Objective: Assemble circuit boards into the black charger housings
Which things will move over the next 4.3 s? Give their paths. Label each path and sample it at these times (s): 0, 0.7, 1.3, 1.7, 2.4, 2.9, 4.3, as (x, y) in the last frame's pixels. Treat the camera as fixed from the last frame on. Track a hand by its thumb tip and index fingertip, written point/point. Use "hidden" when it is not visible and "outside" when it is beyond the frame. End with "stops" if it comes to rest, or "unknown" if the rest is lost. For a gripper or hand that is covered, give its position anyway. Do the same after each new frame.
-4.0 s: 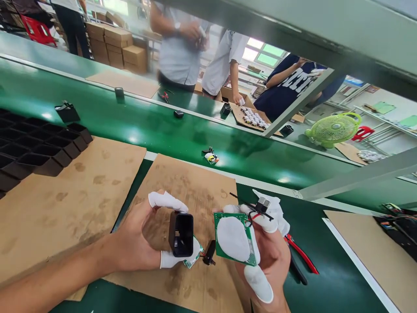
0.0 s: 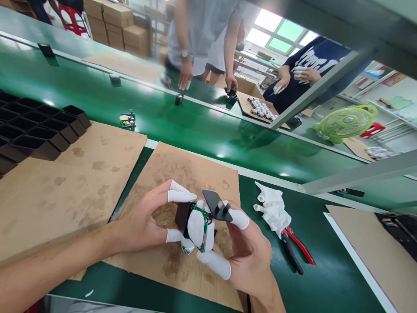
green circuit board with white pad and black plug cap: (199, 228) (227, 241) (202, 227) (198, 225) (199, 220) (201, 219) outside
black charger housing: (183, 218) (191, 217) (184, 217) (183, 216) (183, 214) (183, 214) outside
left hand: (188, 233)/(199, 203) (188, 229)/(197, 200) (189, 234)/(198, 201) (189, 232)/(197, 202) (192, 234)/(199, 200) (195, 238)/(198, 203) outside
right hand: (192, 255)/(208, 211) (244, 282)/(241, 214) (194, 254)/(213, 204) (192, 250)/(210, 210) (192, 238)/(206, 199) (196, 234)/(208, 199) outside

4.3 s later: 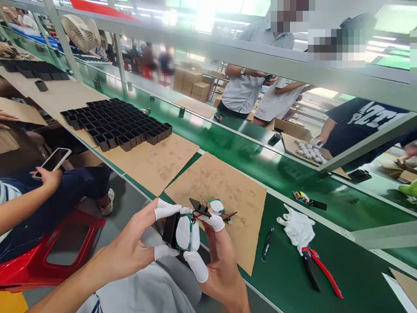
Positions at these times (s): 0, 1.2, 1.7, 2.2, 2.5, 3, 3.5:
green circuit board with white pad and black plug cap: (187, 233) (181, 229) (185, 224) (188, 219) (189, 218) stops
black charger housing: (171, 230) (166, 221) (170, 208) (175, 206) (176, 205) (176, 208) (175, 209)
left hand: (167, 241)/(177, 206) (164, 232)/(177, 200) (175, 223)/(181, 191) (179, 221)/(186, 189) (180, 220)/(187, 189) (179, 220)/(187, 192) (177, 223)/(185, 192)
right hand: (184, 248)/(200, 210) (172, 255)/(197, 212) unknown

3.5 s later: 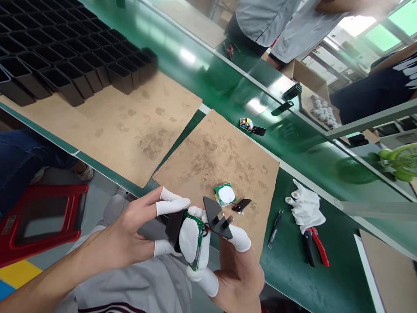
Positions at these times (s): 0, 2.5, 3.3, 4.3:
green circuit board with white pad and black plug cap: (193, 241) hidden (196, 234) (216, 222)
black charger housing: (174, 228) (181, 225) (177, 225) (199, 213)
left hand: (176, 241)/(191, 204) (181, 241)/(193, 205) (179, 242)/(192, 205) (203, 232)/(218, 197)

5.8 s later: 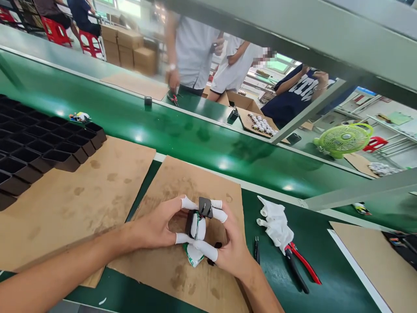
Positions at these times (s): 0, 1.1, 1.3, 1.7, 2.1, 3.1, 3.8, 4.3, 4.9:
green circuit board with white pad and black plug cap: (198, 226) (220, 233) (204, 232) (200, 228) (199, 228) (200, 228) (196, 223) (194, 218) (195, 214)
black charger housing: (190, 224) (194, 221) (191, 223) (189, 224) (188, 224) (188, 223) (190, 223) (192, 220) (191, 214)
left hand: (195, 241)/(200, 219) (188, 234)/(196, 212) (186, 230)/(200, 213) (186, 232)/(198, 213) (185, 233)/(200, 210) (187, 234)/(200, 211) (191, 235)/(196, 216) (192, 232)/(196, 210) (194, 224)/(191, 208)
right hand: (190, 241)/(197, 211) (214, 248)/(226, 215) (201, 250)/(212, 215) (195, 248)/(207, 212) (195, 248)/(207, 214) (195, 244)/(204, 214) (189, 236)/(193, 210) (190, 236)/(200, 201) (191, 228)/(199, 199)

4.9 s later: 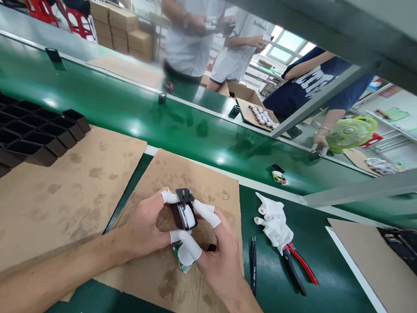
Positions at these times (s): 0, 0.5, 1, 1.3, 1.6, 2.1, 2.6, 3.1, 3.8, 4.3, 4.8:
green circuit board with white pad and black plug cap: (187, 216) (206, 209) (226, 194) (226, 194) (200, 203) (191, 199) (188, 199) (185, 196) (180, 190) (177, 184) (174, 182)
black charger housing: (182, 216) (192, 220) (229, 213) (227, 214) (201, 229) (192, 226) (191, 227) (188, 222) (183, 213) (181, 206) (176, 204)
left hand: (186, 225)/(183, 207) (188, 235)/(181, 203) (183, 238)/(184, 214) (184, 238)/(189, 217) (204, 255)/(203, 217) (198, 247)/(181, 216) (194, 245)/(186, 210) (193, 236)/(182, 205) (190, 227)/(178, 199) (186, 218)/(175, 194) (186, 220)/(172, 192)
right hand: (182, 231)/(192, 199) (201, 228)/(206, 212) (241, 210)/(231, 202) (239, 212)/(227, 203) (222, 228)/(209, 213) (201, 223)/(196, 215) (199, 223)/(195, 216) (206, 220)/(203, 216) (206, 255)/(204, 252) (216, 261)/(214, 249) (249, 236)/(256, 242)

